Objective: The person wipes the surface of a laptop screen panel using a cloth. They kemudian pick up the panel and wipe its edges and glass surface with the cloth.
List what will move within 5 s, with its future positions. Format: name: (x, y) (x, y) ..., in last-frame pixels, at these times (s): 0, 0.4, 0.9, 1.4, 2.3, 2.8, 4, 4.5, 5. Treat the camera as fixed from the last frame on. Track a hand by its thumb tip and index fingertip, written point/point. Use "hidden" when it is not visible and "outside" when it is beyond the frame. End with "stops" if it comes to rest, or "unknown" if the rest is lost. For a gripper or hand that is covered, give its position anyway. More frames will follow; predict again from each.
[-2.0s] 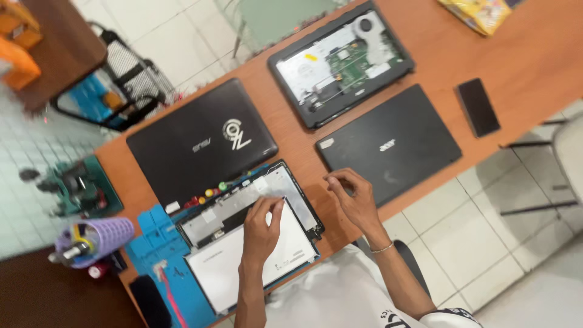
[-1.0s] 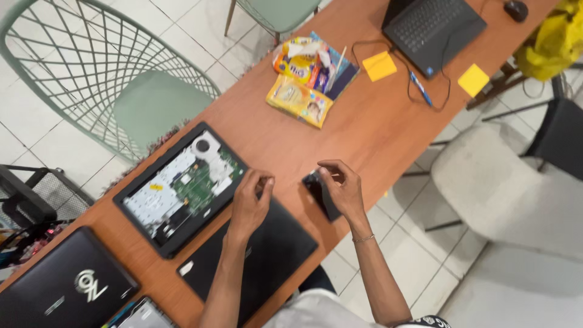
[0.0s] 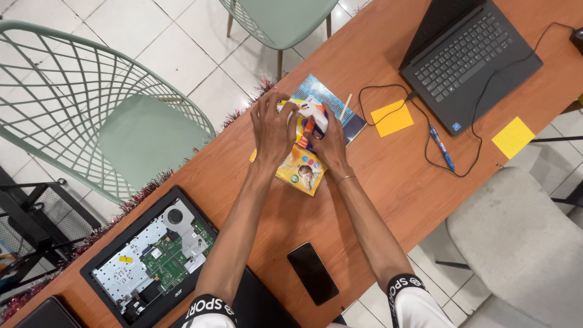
white tissue cloth: (312, 111) (291, 103) (284, 160) (286, 183) (249, 168) (250, 170) (287, 166) (262, 173) (257, 178)
orange and yellow tissue pack: (304, 122) (302, 121) (338, 99) (338, 99) hidden hidden hidden hidden hidden
left hand: (297, 114)/(295, 110) (278, 89)/(278, 81) (261, 151)/(262, 152) (285, 183)/(283, 166) (254, 170)/(247, 163) (254, 182)/(248, 164) (286, 194)/(292, 164) (266, 198)/(267, 168) (262, 203)/(261, 171)
right hand: (304, 135)/(325, 103) (310, 132)/(327, 102) (296, 174)/(301, 142) (285, 178)/(287, 169) (286, 187)/(290, 163) (278, 188)/(288, 159) (303, 187)/(302, 166) (297, 190)/(295, 167) (314, 183)/(312, 158)

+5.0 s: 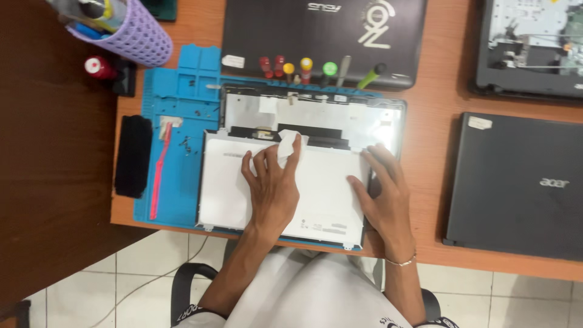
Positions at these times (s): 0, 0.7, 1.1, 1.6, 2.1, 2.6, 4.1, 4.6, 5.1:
white tissue cloth: (289, 144) (256, 150) (251, 136) (264, 139) (257, 142) (249, 141) (231, 138) (212, 136) (191, 135)
left hand: (283, 174)/(298, 139) (257, 181)/(266, 146) (256, 167)/(262, 131) (260, 166)/(276, 139) (257, 167)/(273, 141) (253, 167)/(261, 137) (240, 170)/(241, 135) (226, 165)/(224, 132) (208, 163)/(208, 130)
right hand: (351, 180)/(364, 152) (292, 181)/(297, 146) (289, 177)/(296, 144) stops

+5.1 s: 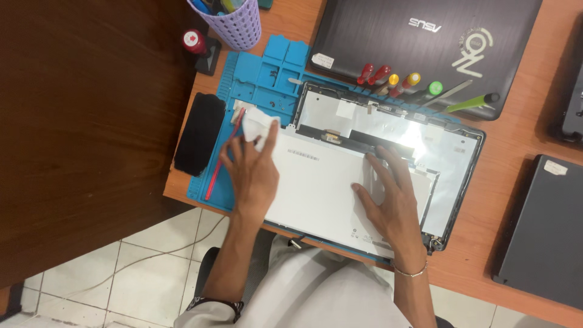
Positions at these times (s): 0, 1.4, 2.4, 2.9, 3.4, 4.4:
white tissue cloth: (258, 125) (251, 154) (240, 204) (243, 211) (255, 215) (251, 200)
left hand: (266, 156)/(277, 124) (256, 185)/(270, 154) (237, 226)/(258, 203) (243, 232)/(256, 209) (264, 231)/(267, 212) (266, 223)/(264, 203)
right hand: (354, 188)/(368, 155) (325, 195)/(343, 160) (325, 193)/(342, 158) (326, 193)/(344, 159) (327, 192)/(345, 159) (335, 211)/(350, 181)

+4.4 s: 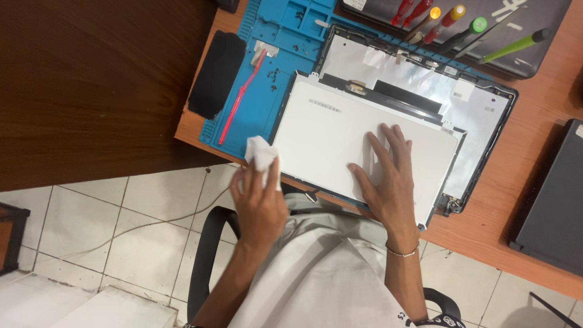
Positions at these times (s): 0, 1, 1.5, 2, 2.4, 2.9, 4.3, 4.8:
white tissue cloth: (261, 154) (278, 137) (278, 121) (291, 81) (303, 76) (314, 73) (362, 87) (333, 81)
left hand: (275, 180)/(274, 158) (296, 177)/(290, 146) (294, 159)/(289, 130) (306, 124)/(302, 91) (314, 120)/(315, 84) (328, 119)/(329, 83) (350, 130)/(364, 101) (343, 121)/(342, 93)
right hand: (349, 167)/(368, 135) (349, 166)/(368, 133) (347, 164)/(368, 133) (348, 165)/(367, 132) (349, 166)/(368, 131) (385, 177)/(399, 147) (414, 174)/(427, 153) (413, 176)/(425, 153)

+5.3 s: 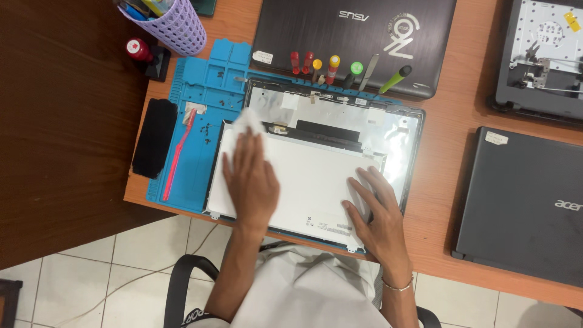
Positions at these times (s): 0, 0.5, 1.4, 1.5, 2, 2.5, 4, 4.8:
white tissue cloth: (247, 125) (272, 138) (309, 133) (310, 131) (304, 124) (347, 138) (378, 184) (369, 190)
left hand: (267, 160)/(258, 133) (292, 167)/(285, 142) (319, 172)/(316, 142) (317, 171)/(316, 141) (313, 168)/(310, 138) (348, 182)/(352, 150) (353, 212)/(378, 195) (345, 217)/(370, 203)
right hand: (344, 204)/(350, 182) (344, 204)/(350, 181) (345, 204)/(350, 179) (345, 204)/(350, 179) (357, 207)/(363, 185) (376, 210)/(383, 193) (366, 251)/(382, 222) (365, 238)/(380, 223)

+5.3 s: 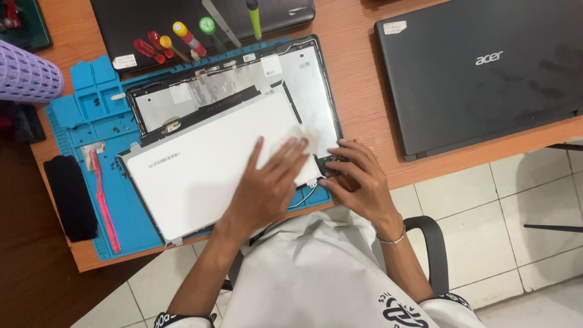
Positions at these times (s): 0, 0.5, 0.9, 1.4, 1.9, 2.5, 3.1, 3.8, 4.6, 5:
white tissue cloth: (299, 143) (307, 158) (318, 167) (315, 164) (313, 136) (276, 75) (282, 94) (280, 123) (310, 171) (313, 169)
left hand: (290, 182)/(304, 156) (292, 194)/(307, 170) (299, 201)/(316, 181) (299, 202)/(315, 179) (295, 175)/(311, 147) (283, 127)/(283, 90) (287, 138)/(292, 105) (282, 165)/(286, 135) (299, 207)/(311, 185) (302, 207)/(312, 183)
right hand: (322, 182)/(328, 166) (327, 183)/(328, 171) (335, 178)/(333, 172) (333, 178)/(332, 167) (331, 176)/(330, 159) (326, 181)/(321, 163) (328, 179)/(322, 163) (329, 179)/(327, 165) (335, 173)/(332, 163) (336, 174)/(333, 165)

